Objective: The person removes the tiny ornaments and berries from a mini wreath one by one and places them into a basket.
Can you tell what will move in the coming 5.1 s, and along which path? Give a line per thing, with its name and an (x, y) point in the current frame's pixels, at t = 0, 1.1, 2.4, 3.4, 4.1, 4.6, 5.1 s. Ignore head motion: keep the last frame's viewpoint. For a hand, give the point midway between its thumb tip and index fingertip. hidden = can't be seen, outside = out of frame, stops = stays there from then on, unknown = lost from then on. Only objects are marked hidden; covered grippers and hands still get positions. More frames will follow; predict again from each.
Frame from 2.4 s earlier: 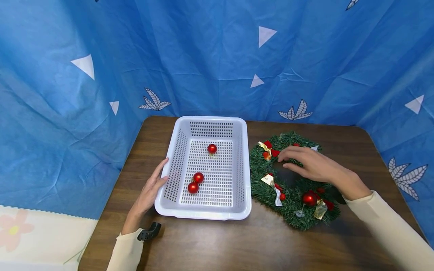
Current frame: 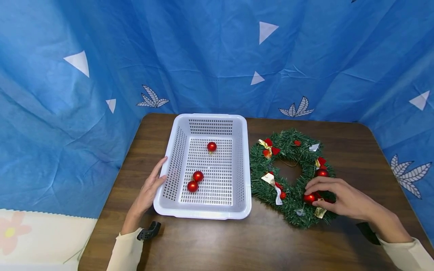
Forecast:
shiny red ball ornament: (309, 197) (306, 192) (284, 176) (248, 171) (240, 170) (211, 159) (211, 159)
right hand: (310, 203) (308, 196) (285, 181) (249, 176) (239, 174) (246, 172) (256, 171)

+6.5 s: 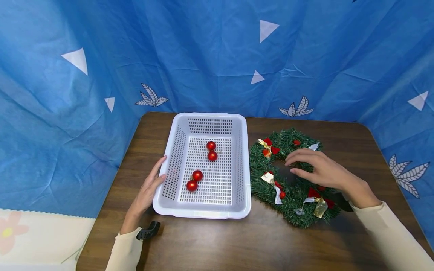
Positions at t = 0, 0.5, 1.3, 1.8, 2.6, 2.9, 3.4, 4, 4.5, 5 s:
shiny red ball ornament: (322, 173) (322, 173) (322, 173) (321, 174) (321, 174) (322, 174) (321, 174) (317, 169) (311, 164) (296, 158)
right hand: (291, 170) (302, 174) (317, 178) (322, 181) (322, 182) (322, 181) (321, 180) (317, 175) (310, 170) (296, 164)

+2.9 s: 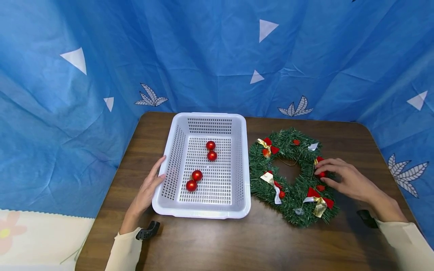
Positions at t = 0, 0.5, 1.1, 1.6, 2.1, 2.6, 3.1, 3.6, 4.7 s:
shiny red ball ornament: (321, 174) (321, 173) (317, 169) (310, 164) (296, 157) (274, 156) (262, 156) (247, 158) (198, 189)
right hand: (321, 180) (320, 179) (317, 175) (310, 170) (295, 163) (274, 163) (261, 164) (245, 165) (244, 161)

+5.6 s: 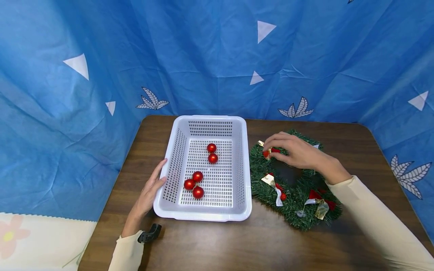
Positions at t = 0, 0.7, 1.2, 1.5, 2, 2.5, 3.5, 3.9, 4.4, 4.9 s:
tiny red star ornament: (297, 144) (297, 144) (297, 144) (297, 144) (297, 144) (297, 144) (298, 143) (297, 143) (294, 142) (286, 143)
right hand: (268, 155) (284, 146) (294, 142) (298, 142) (299, 145) (297, 146) (299, 145) (298, 144) (294, 144) (286, 146)

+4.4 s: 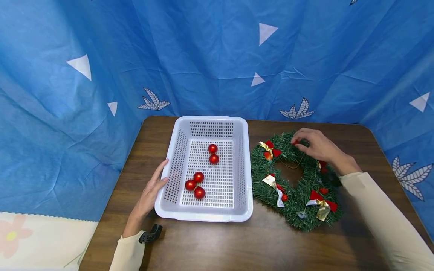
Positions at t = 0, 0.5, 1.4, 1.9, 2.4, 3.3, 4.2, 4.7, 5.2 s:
tiny red star ornament: (295, 143) (287, 144) (270, 150) (266, 152) (260, 154) (249, 161) (231, 177) stops
right hand: (295, 145) (288, 147) (271, 155) (265, 157) (259, 159) (248, 168) (245, 168) (253, 166) (258, 163)

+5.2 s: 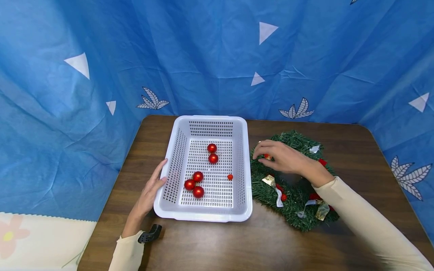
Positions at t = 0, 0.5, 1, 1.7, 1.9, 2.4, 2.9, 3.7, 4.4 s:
right hand: (257, 163) (262, 159) (266, 156) stops

